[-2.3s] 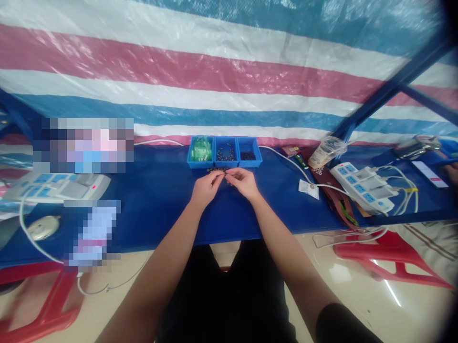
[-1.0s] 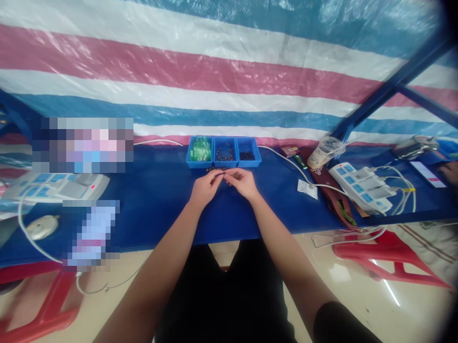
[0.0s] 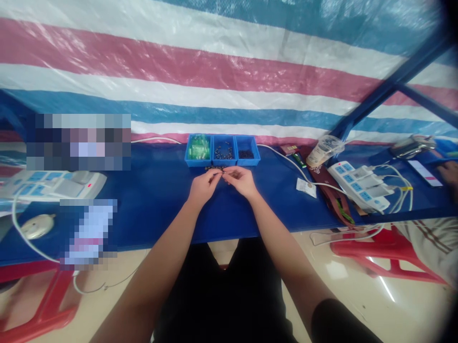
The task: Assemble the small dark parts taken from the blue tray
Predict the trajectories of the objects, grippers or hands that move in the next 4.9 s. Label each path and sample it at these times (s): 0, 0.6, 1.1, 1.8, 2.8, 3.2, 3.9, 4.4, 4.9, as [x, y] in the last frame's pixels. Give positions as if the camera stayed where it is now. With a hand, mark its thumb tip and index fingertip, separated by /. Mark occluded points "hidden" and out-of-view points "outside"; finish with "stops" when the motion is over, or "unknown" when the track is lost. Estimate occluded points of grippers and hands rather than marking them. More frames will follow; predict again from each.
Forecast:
right hand: [223, 177]/[224, 171] [224, 176]/[224, 172] [223, 177]/[224, 171] [229, 167]/[227, 160] [226, 174]/[223, 168] [225, 174]/[224, 167] [224, 175]/[223, 170] stops

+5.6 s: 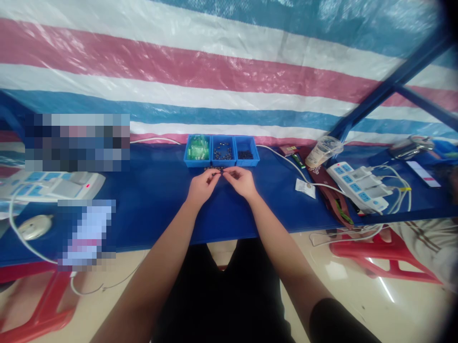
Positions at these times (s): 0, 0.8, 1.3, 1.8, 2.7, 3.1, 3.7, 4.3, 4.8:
small dark part: [222, 171] [221, 172] [221, 173] [221, 173] [221, 173] [221, 174] [222, 176] [229, 169] [243, 157]
right hand: [224, 175]/[224, 172] [224, 175]/[223, 171] [223, 175]/[223, 171] [223, 175]/[223, 171] [223, 175]/[224, 171] [223, 174]/[221, 169] [224, 176]/[224, 171] [230, 170]/[229, 170] [243, 159]/[244, 154]

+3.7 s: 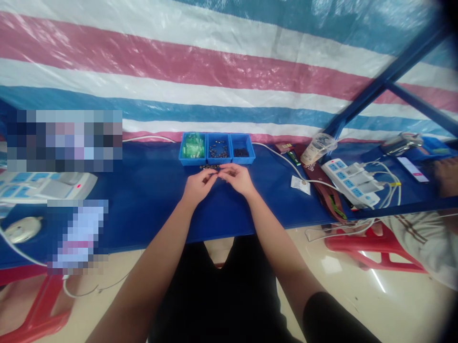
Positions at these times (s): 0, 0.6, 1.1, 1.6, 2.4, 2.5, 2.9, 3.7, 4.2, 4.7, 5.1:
small dark part: [218, 173] [225, 167] [239, 155] hidden hidden hidden hidden hidden hidden hidden hidden
small dark metallic part: hidden hidden hidden hidden [204, 168] [211, 167] [219, 173] stops
left hand: [217, 177]/[217, 173] [213, 174]/[214, 170] [211, 174]/[214, 171] [195, 169]/[198, 166] [201, 170]/[205, 168] [208, 172]/[210, 169] [217, 178]/[218, 174] [216, 176]/[217, 174] [216, 176]/[216, 173] [217, 177]/[218, 175] [217, 179]/[218, 178]
right hand: [220, 174]/[220, 169] [226, 168]/[225, 168] [239, 157]/[240, 152] [220, 177]/[215, 174] [226, 178]/[220, 172] [225, 177]/[222, 169] [222, 179]/[222, 166] [219, 176]/[219, 170] [219, 176]/[219, 170] [219, 176]/[218, 173] [220, 179]/[217, 173]

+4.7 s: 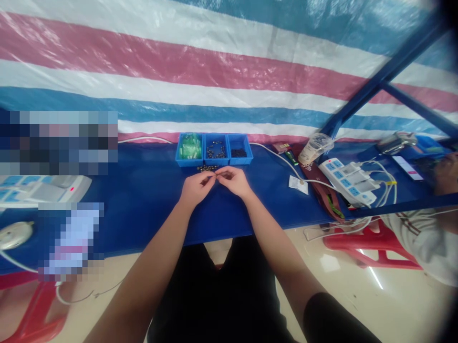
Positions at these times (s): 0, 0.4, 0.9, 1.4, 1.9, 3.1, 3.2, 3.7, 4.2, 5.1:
small dark metallic part: [215, 173] [216, 176] [214, 175] [215, 173] [214, 172] [215, 173] [215, 173] [215, 172] [222, 164] hidden
left hand: [214, 179]/[215, 177] [214, 180]/[215, 180] [213, 178]/[213, 177] [213, 177]/[213, 174] [212, 177]/[213, 173] [214, 178]/[214, 174] [215, 179]/[215, 174] [212, 176]/[213, 172] [211, 175]/[211, 173] [206, 173]/[206, 172]
right hand: [216, 178]/[216, 174] [217, 181]/[214, 174] [217, 178]/[215, 173] [216, 176]/[216, 171] [216, 176]/[216, 171] [215, 178]/[215, 173] [214, 178]/[215, 173] [215, 176]/[216, 171] [221, 165]/[223, 163] [215, 175]/[213, 169]

